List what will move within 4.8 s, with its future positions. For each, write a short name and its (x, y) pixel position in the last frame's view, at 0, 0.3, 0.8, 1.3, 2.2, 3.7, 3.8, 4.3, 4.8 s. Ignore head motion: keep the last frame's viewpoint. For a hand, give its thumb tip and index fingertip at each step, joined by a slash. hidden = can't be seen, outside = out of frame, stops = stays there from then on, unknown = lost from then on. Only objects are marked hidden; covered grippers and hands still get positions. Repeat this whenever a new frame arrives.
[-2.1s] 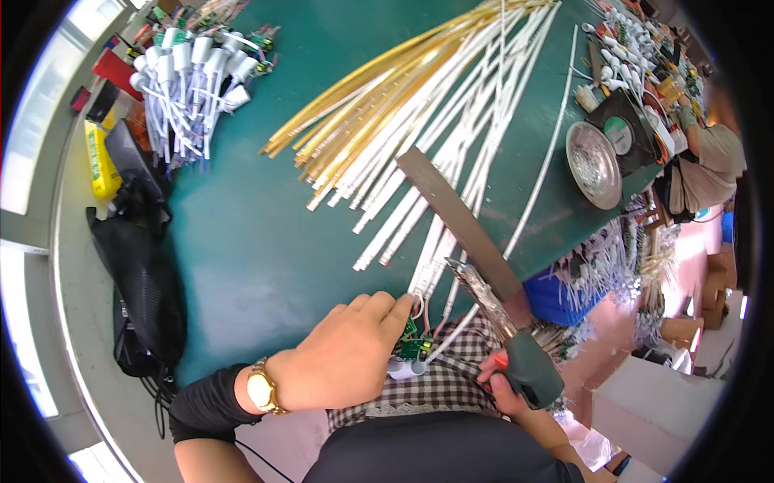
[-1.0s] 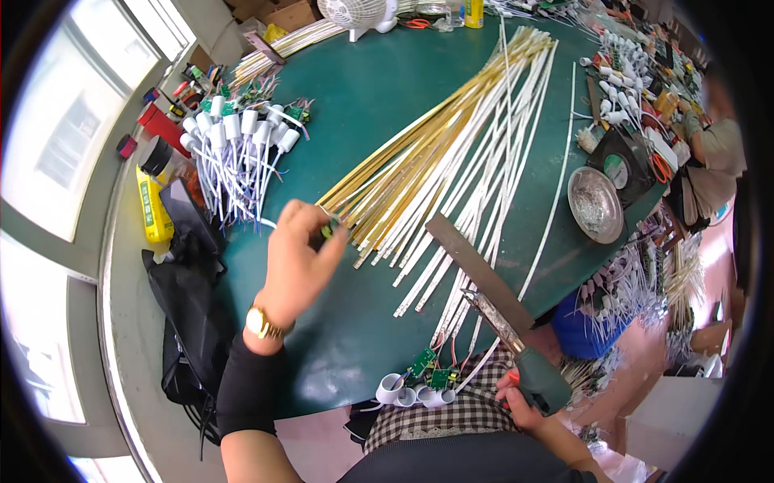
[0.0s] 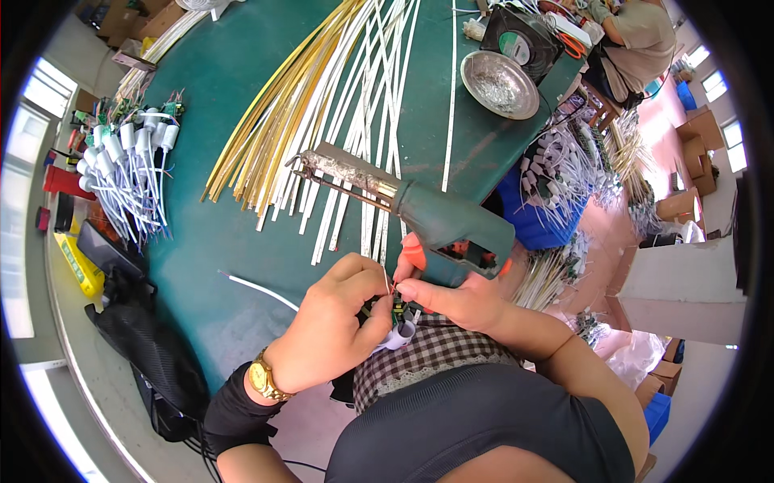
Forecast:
green soldering gun: (414, 205) (420, 195) (470, 201) (482, 202) (455, 260) (455, 301) (464, 298) (472, 278) (471, 273)
white end cap with cable and circuit board: (360, 321) (361, 313) (358, 299) (213, 316) (246, 315) (239, 314) stops
left hand: (387, 301)/(388, 290) (391, 288)/(394, 280) (407, 280)/(404, 284) (268, 281)/(269, 264) (306, 277)/(303, 279) stops
right hand: (406, 284)/(406, 260) (409, 270)/(408, 242) (419, 277)/(430, 236) (439, 287)/(446, 241) (441, 314)/(439, 303) (453, 336)/(444, 317) (454, 340)/(447, 318) (461, 327)/(450, 306) (461, 323)/(447, 298)

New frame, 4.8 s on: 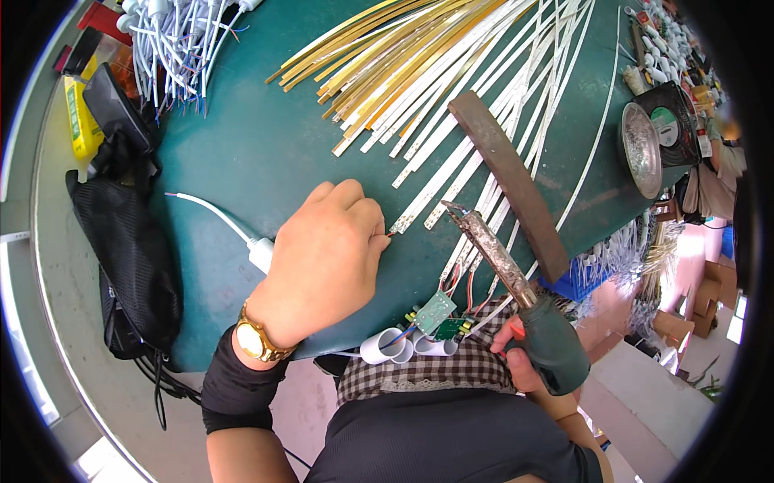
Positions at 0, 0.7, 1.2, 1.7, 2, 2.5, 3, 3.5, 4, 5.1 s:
green soldering gun: (535, 313) (534, 311) (520, 316) (497, 321) (525, 319) (529, 317) (520, 308) (512, 305) (512, 305) (483, 307)
right hand: (498, 355)/(501, 327) (502, 351)/(506, 323) (496, 355)/(491, 331) (484, 352)/(482, 343) (490, 362)/(489, 337) (499, 355)/(496, 329) (490, 349)/(489, 320) (487, 346)/(487, 323) (488, 347)/(488, 323) (471, 355)/(478, 324)

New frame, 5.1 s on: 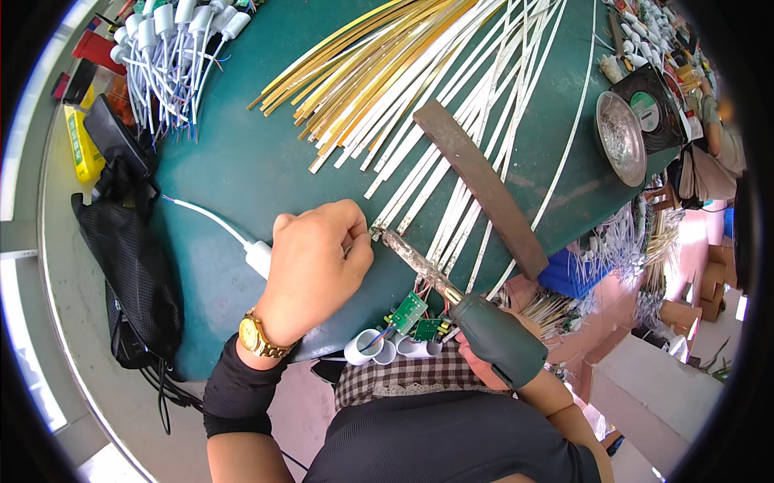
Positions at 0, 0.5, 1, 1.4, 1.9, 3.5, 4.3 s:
green soldering gun: (468, 309) (501, 310) (497, 309) (495, 309) (499, 302) (499, 293) (493, 295)
white end cap with cable and circuit board: hidden hidden hidden hidden hidden (239, 34) (278, 362)
left hand: (354, 243)/(356, 244) (356, 243)/(353, 245) (354, 240)/(354, 242) (356, 240)/(352, 242) (356, 235)/(355, 235) (278, 68)/(249, 55) (319, 312)/(320, 325)
right hand: (460, 357)/(464, 325) (477, 345)/(472, 319) (477, 342)/(472, 322) (475, 343)/(473, 320) (472, 345)/(468, 321) (477, 332)/(479, 316) (479, 328)/(475, 311)

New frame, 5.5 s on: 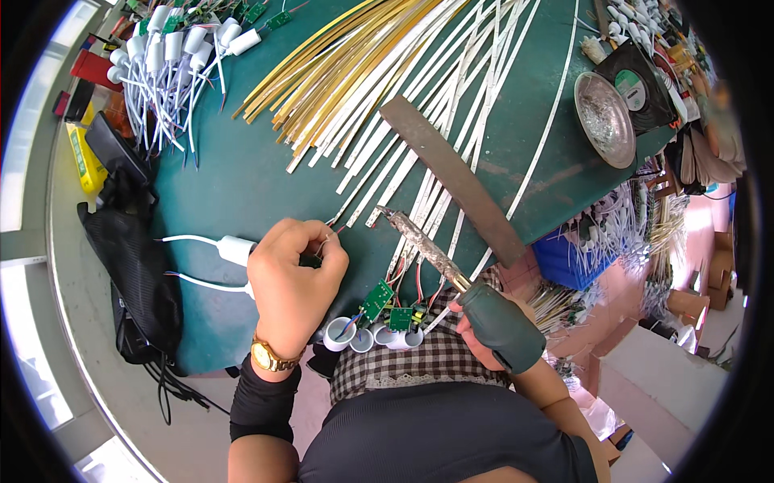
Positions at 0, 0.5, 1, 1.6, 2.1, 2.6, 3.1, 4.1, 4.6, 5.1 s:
green soldering gun: (474, 296) (485, 293) (458, 300) (467, 305) (482, 309) (635, 216) (525, 240) (492, 279) (475, 286) (468, 290)
left hand: (325, 242)/(327, 239) (336, 242)/(336, 243) (337, 243)/(336, 241) (338, 244)/(336, 245) (338, 242)/(336, 245) (336, 241)/(335, 240) (341, 236)/(335, 234) (343, 229)/(343, 223) (341, 230)/(339, 225) (339, 229)/(335, 225)
right hand: (463, 324)/(455, 305) (462, 344)/(457, 312) (453, 352)/(454, 318) (458, 361)/(458, 329) (469, 339)/(465, 316) (603, 269)/(610, 241) (500, 293)/(501, 256) (477, 314)/(471, 290) (475, 323)/(471, 306) (469, 329)/(469, 299)

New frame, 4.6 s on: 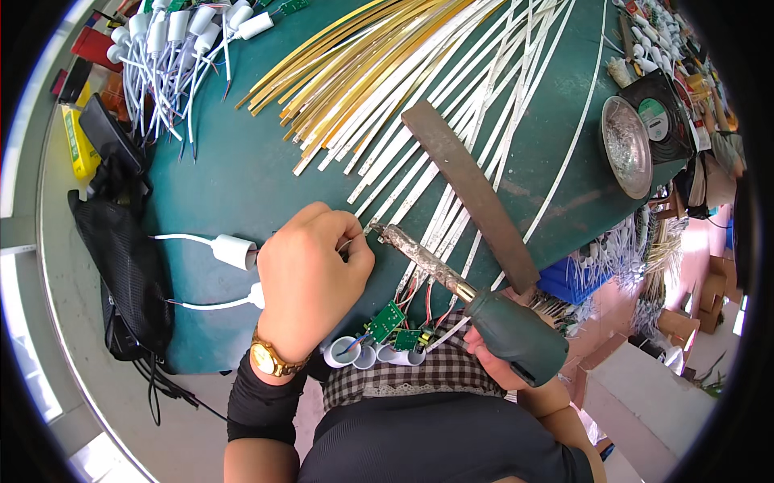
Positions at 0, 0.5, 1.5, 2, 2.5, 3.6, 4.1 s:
green soldering gun: (481, 304) (473, 308) (530, 297) (529, 297) (525, 292) (513, 298) (498, 302)
white end cap with cable and circuit board: (258, 295) (246, 298) (227, 306) (220, 314) (270, 295) stops
white end cap with cable and circuit board: hidden hidden hidden hidden hidden (271, 209) (274, 351)
left hand: (349, 240)/(347, 236) (347, 239)/(342, 235) (348, 238)/(344, 234) (350, 241)/(336, 235) (329, 209)/(320, 204) (292, 204)/(290, 179) (325, 321)/(323, 324)
right hand: (478, 341)/(475, 325) (471, 347)/(474, 317) (499, 339)/(499, 310) (494, 336)/(499, 314) (494, 333)/(498, 310) (490, 335)/(493, 312) (477, 341)/(485, 321)

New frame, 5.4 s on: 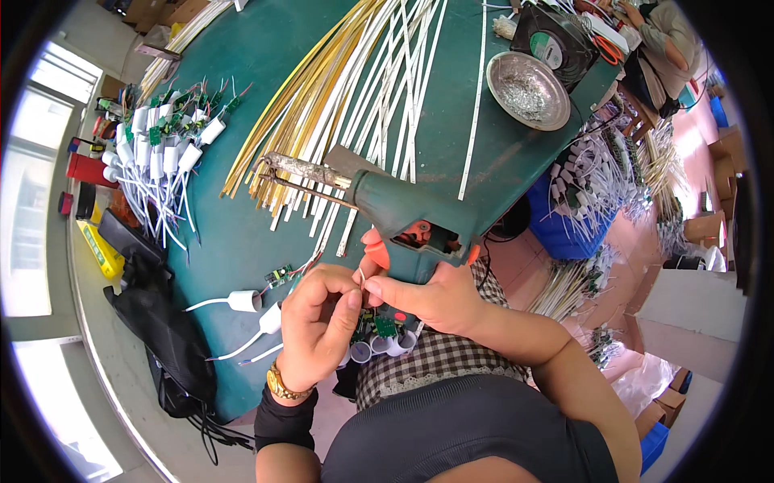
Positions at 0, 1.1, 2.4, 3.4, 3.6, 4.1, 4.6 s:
green soldering gun: (373, 196) (389, 207) (430, 215) (479, 251) (483, 254) (460, 293) (465, 299)
white end cap with cable and circuit board: (317, 324) (339, 351) (307, 315) (302, 314) stops
left hand: (353, 290)/(357, 290) (370, 299)/(366, 298) (341, 268)/(340, 269) (330, 273)/(327, 273) (331, 275)/(326, 273) (335, 278)/(328, 278) (335, 280)/(327, 279)
right hand: (372, 286)/(366, 240) (382, 292)/(378, 254) (414, 283)/(411, 255) (464, 301)/(454, 281) (464, 305)/(454, 284) (467, 324)/(453, 304) (467, 340)/(459, 311)

